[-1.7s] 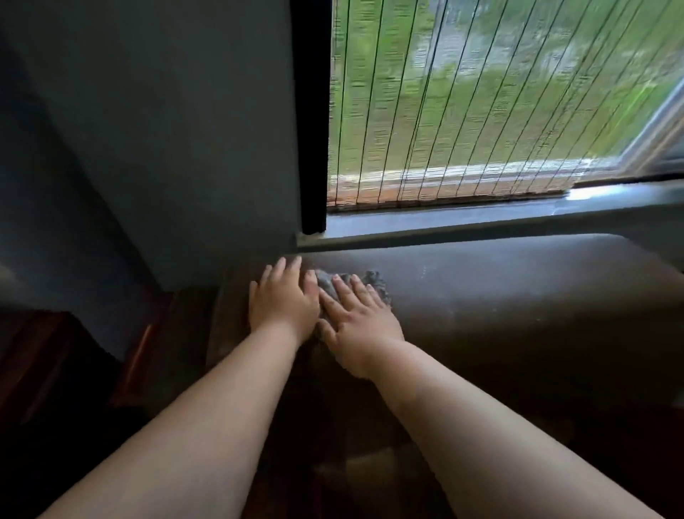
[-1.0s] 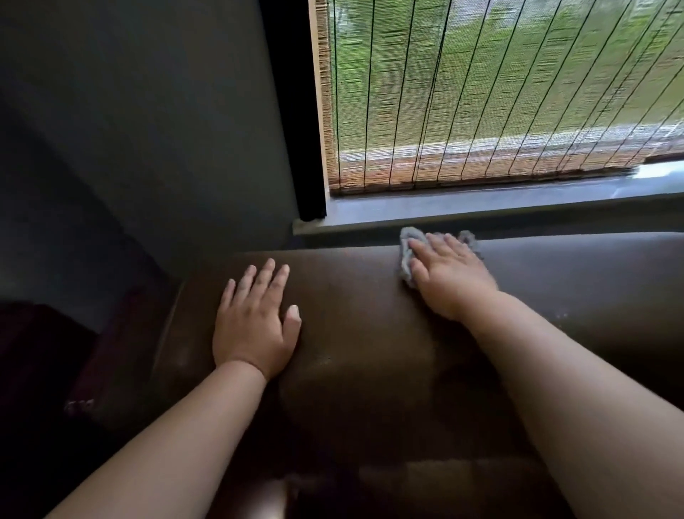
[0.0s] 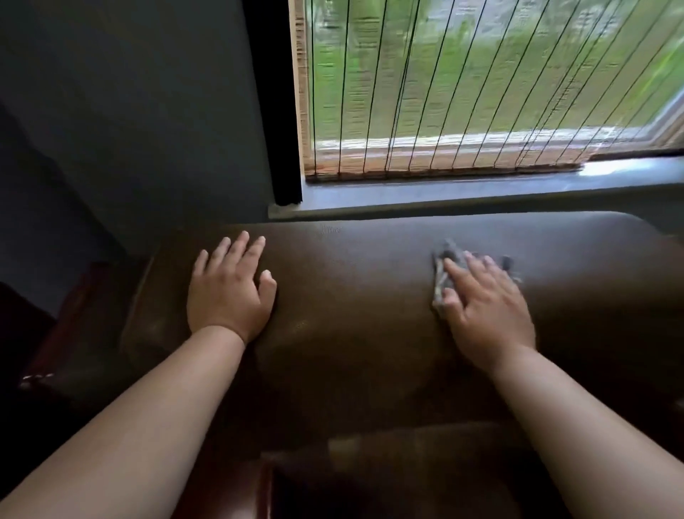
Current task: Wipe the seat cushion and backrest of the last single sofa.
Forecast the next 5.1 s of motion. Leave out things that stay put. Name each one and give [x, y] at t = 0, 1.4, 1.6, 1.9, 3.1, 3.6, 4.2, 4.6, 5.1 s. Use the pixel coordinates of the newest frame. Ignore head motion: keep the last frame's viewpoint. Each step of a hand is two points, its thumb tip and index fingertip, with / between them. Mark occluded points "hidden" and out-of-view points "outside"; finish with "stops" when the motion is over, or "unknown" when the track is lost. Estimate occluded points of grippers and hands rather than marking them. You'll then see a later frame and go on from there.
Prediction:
small gray rag: [457, 273] [478, 263] [510, 239] [504, 219] [484, 257] [553, 279] [625, 255] [561, 237] [608, 234]
left hand: [265, 269]/[257, 241] [420, 272]/[397, 240] [418, 272]/[393, 237] [419, 271]/[393, 235] [421, 274]/[401, 244] [436, 270]/[407, 244] [537, 268]/[509, 237] [526, 269]/[500, 239] [527, 269]/[502, 237]
right hand: [447, 287]/[448, 260] [471, 283]/[457, 251] [487, 244]/[483, 219] [494, 227]/[486, 209] [473, 273]/[460, 242] [544, 297]/[529, 264] [622, 267]/[601, 238] [565, 247]/[540, 222] [601, 244]/[583, 218]

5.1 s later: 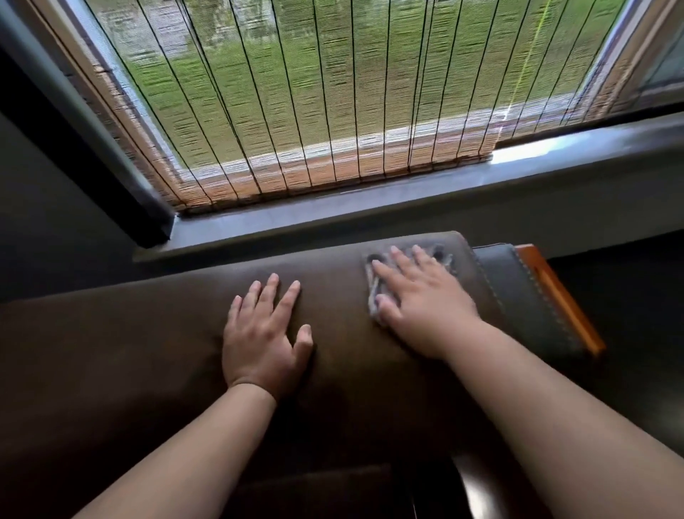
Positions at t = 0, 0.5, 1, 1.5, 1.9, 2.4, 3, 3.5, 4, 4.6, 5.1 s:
small gray rag: [398, 274] [449, 341] [434, 370] [436, 389] [400, 421] [435, 399] [457, 386] [487, 414] [457, 431] [422, 439] [432, 430]
left hand: [302, 325]/[292, 284] [305, 322]/[298, 284] [307, 322]/[300, 282] [308, 322]/[301, 280] [304, 320]/[298, 278] [304, 323]/[298, 281] [357, 349]/[395, 317] [414, 372]/[450, 329] [414, 375]/[449, 329] [413, 388]/[451, 336] [413, 390]/[452, 340]
right hand: [382, 289]/[378, 254] [409, 362]/[440, 323] [397, 372]/[455, 367] [397, 388]/[455, 380] [368, 423]/[416, 414] [397, 395]/[450, 393] [421, 376]/[475, 377] [464, 407]/[503, 406] [437, 423]/[472, 424] [398, 432]/[433, 427] [406, 415]/[450, 419]

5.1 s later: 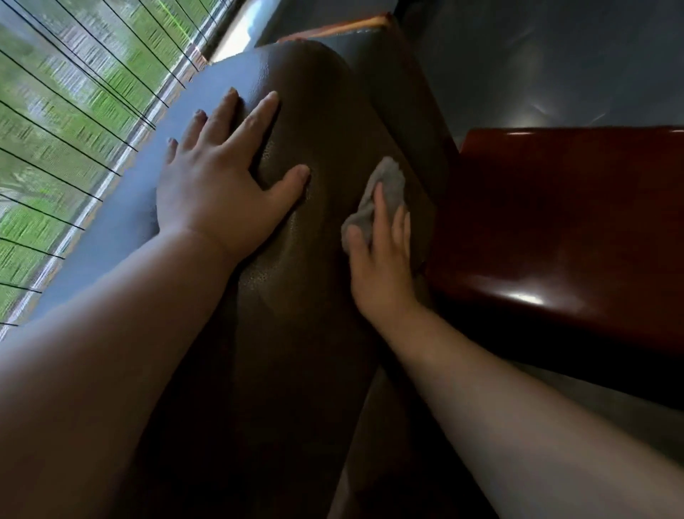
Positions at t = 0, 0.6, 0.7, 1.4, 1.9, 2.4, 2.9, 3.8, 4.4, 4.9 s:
small gray rag: [378, 201] [279, 242] [195, 368] [250, 301] [276, 372] [323, 380] [325, 413] [179, 518] outside outside
left hand: [306, 166]/[273, 88] [164, 312]/[179, 239] [162, 307]/[180, 236] [95, 436]/[113, 340] [123, 448]/[109, 341] [136, 457]/[107, 346] [135, 459]/[108, 346] outside outside outside
right hand: [349, 219]/[378, 178] [239, 274]/[271, 220] [138, 443]/[164, 339] [205, 342]/[251, 262] [229, 424]/[263, 344] [296, 408]/[317, 354] [289, 455]/[328, 391] outside/[189, 477] outside outside

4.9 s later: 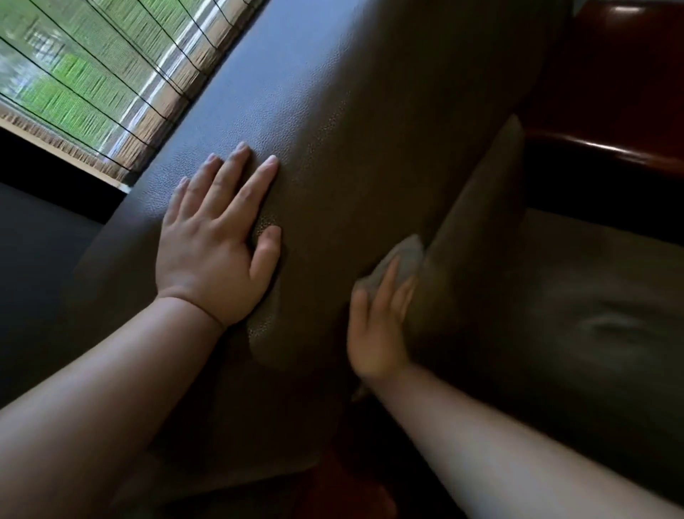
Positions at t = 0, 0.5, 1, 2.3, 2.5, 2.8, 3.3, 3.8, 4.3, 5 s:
small gray rag: [393, 268] [329, 309] [276, 355] [320, 415] [391, 333] [415, 291] [468, 219] [458, 213] [478, 191] [495, 175]
left hand: [273, 224]/[264, 159] [272, 219]/[263, 155] [276, 219]/[267, 156] [172, 335]/[172, 268] [282, 340]/[274, 275] [383, 315]/[390, 263] [406, 304]/[413, 257] [401, 304]/[405, 255] [405, 309]/[405, 259] [456, 259]/[455, 214]
right hand: [356, 286]/[393, 256] [286, 344]/[328, 293] [233, 402]/[280, 338] [289, 447]/[325, 404] [367, 355]/[397, 320] [397, 320]/[410, 284] [445, 237]/[465, 204] [443, 227]/[448, 205] [459, 208]/[469, 180] [478, 193]/[488, 163]

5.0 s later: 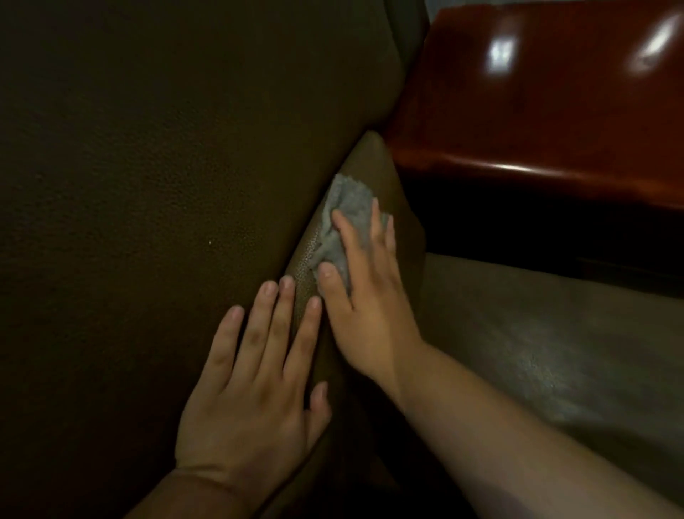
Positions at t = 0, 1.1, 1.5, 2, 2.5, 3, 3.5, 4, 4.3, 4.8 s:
small gray rag: [348, 225] [416, 268] [387, 316] [350, 331] [314, 512] [354, 500] [362, 496] outside hidden hidden
left hand: [311, 378]/[298, 297] [331, 389]/[326, 310] [336, 390]/[324, 311] outside/[221, 464] outside/[229, 486] outside outside outside outside unknown
right hand: [325, 258]/[336, 206] [400, 273]/[423, 245] [367, 339]/[384, 294] [313, 357]/[342, 301] outside/[300, 482] outside/[356, 464] [324, 512]/[370, 459] outside unknown

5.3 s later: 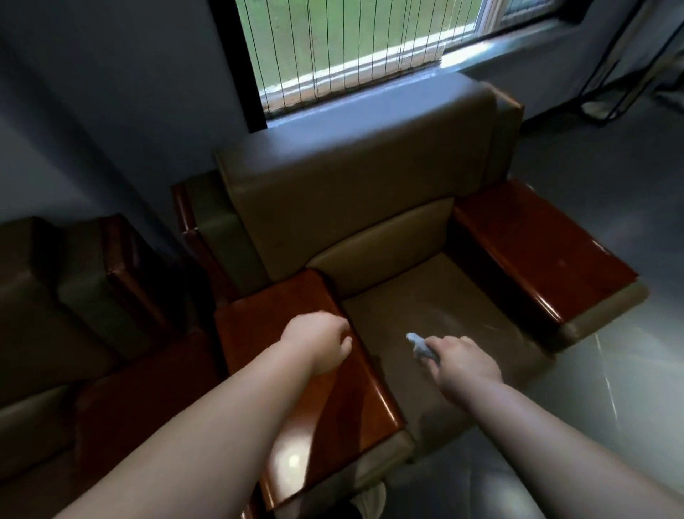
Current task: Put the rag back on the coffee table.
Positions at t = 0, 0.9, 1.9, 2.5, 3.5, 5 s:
small gray rag: [421, 346] outside hidden hidden hidden hidden
left hand: [351, 332]/[345, 322] outside unknown
right hand: [422, 354]/[422, 344] outside unknown

